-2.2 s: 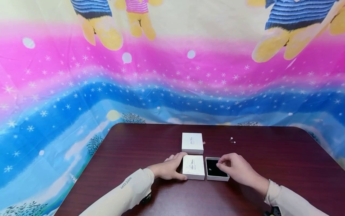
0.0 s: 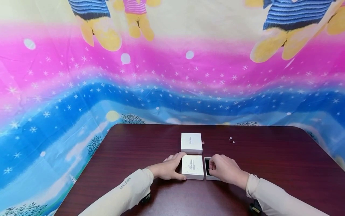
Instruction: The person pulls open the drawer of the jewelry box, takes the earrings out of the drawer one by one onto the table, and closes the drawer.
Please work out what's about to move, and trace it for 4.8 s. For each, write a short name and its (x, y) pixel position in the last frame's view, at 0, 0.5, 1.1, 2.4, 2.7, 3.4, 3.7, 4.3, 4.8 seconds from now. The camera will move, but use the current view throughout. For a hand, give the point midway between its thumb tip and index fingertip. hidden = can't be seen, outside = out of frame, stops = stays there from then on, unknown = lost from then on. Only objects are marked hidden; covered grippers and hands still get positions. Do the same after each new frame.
small silver stud earring: hidden hidden hidden (211, 167) (212, 165) (215, 163) (218, 162) (225, 159) (229, 158)
right hand: (215, 172) (215, 172) (215, 173) (217, 170) (216, 169) (221, 165) (224, 164) (230, 161) (233, 161)

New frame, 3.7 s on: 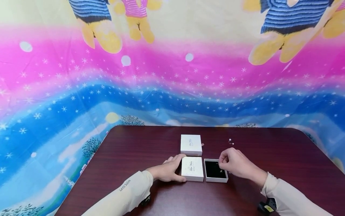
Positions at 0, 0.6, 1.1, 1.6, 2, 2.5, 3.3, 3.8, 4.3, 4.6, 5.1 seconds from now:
small silver stud earring: (218, 163) (224, 161) (228, 159) (232, 160) (235, 161) (239, 163) (240, 165) stops
right hand: (223, 166) (229, 163) (233, 162) (237, 164) (239, 164) (242, 165) (245, 168) stops

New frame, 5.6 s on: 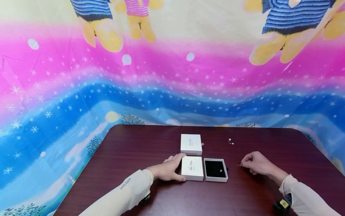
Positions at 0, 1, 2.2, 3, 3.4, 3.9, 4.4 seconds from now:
right hand: (244, 166) (240, 160) (233, 165) (227, 170) (225, 172) stops

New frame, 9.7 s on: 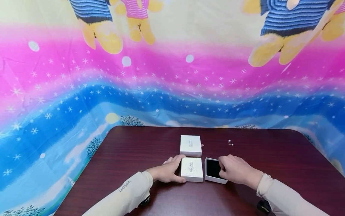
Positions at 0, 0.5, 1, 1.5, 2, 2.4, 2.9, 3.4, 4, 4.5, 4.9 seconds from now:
small silver stud earring: hidden hidden (222, 168) (223, 166) (226, 164) (227, 163) (231, 163) (234, 164) (236, 166) (237, 167) (239, 168)
right hand: (227, 171) (226, 170) (226, 169) (227, 168) (231, 165) (232, 165) (235, 165) (238, 166) (239, 167) (241, 167) (243, 168)

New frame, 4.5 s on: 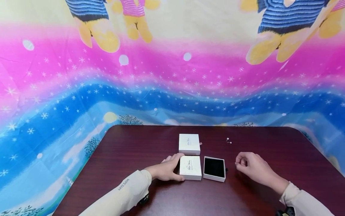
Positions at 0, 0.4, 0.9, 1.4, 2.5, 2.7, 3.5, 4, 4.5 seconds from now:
right hand: (239, 165) (241, 166) (241, 169) (240, 169) (243, 171) stops

